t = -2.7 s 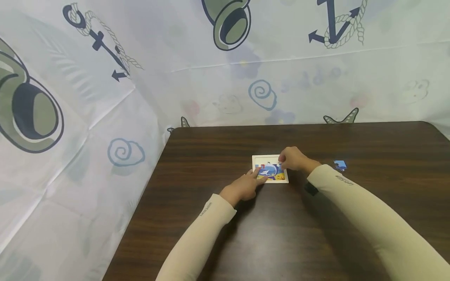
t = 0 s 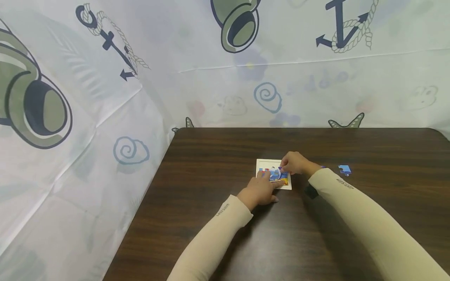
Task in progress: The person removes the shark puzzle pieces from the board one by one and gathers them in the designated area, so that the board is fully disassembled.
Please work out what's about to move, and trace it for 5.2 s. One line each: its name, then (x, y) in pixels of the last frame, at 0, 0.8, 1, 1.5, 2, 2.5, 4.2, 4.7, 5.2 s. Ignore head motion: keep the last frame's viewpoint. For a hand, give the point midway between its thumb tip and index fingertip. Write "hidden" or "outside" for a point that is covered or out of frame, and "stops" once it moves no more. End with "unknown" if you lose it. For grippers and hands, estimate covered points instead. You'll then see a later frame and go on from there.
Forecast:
blue puzzle piece with shark fin: (283, 174) (283, 174) (282, 170) (291, 168) (301, 169) (302, 170) (353, 188) stops
right hand: (275, 171) (275, 171) (275, 169) (285, 165) (295, 167) (297, 168) unknown

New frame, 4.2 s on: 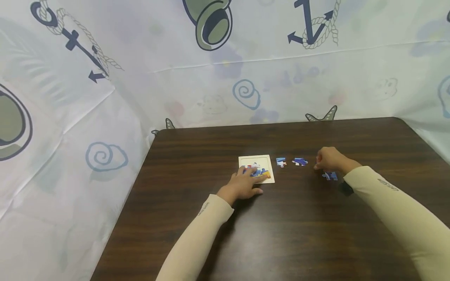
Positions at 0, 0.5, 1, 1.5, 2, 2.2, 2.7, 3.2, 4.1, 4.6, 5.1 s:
blue and white cross-shaped puzzle piece: (257, 169) (257, 169) (256, 169) (256, 170) (254, 170) (255, 169) (303, 174) (309, 178) (308, 178) (307, 177) hidden

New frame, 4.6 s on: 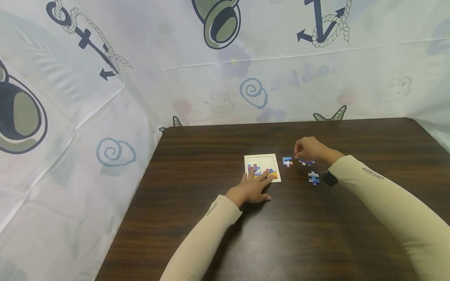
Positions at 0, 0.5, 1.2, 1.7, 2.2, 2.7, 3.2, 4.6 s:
blue and red puzzle piece: (252, 169) (252, 169) (251, 169) (251, 169) (253, 168) (255, 168) (256, 169) (271, 164)
right hand: (289, 158) (248, 167) (248, 168) (248, 168) (249, 166) (251, 166) (250, 166) (267, 161)

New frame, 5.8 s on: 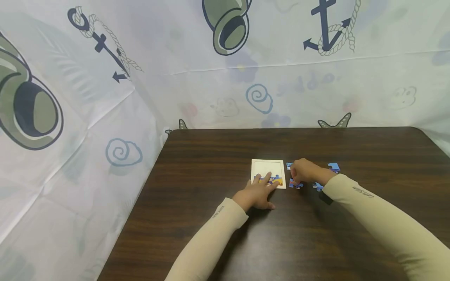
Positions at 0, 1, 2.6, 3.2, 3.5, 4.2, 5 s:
orange and blue corner puzzle piece: (278, 181) (278, 182) (349, 204) stops
yellow, white and blue edge puzzle piece: (269, 183) (269, 183) (269, 183) (268, 182) (268, 182) (266, 181) (323, 204)
left hand: (271, 194) (265, 193) (264, 192) (260, 193) (254, 192) (254, 185) (255, 184)
right hand: (285, 180) (271, 177) (322, 186) (264, 184) (266, 183) (264, 182) (318, 204)

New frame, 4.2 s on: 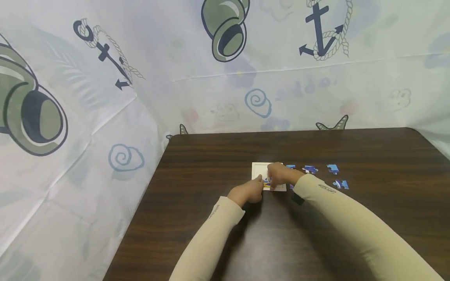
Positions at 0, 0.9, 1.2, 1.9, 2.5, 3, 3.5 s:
yellow, white and blue edge puzzle piece: (267, 183) (323, 205) (322, 205) (324, 205) hidden hidden hidden
right hand: (265, 184) (318, 205) (318, 206) (310, 197) (254, 181) (255, 180) unknown

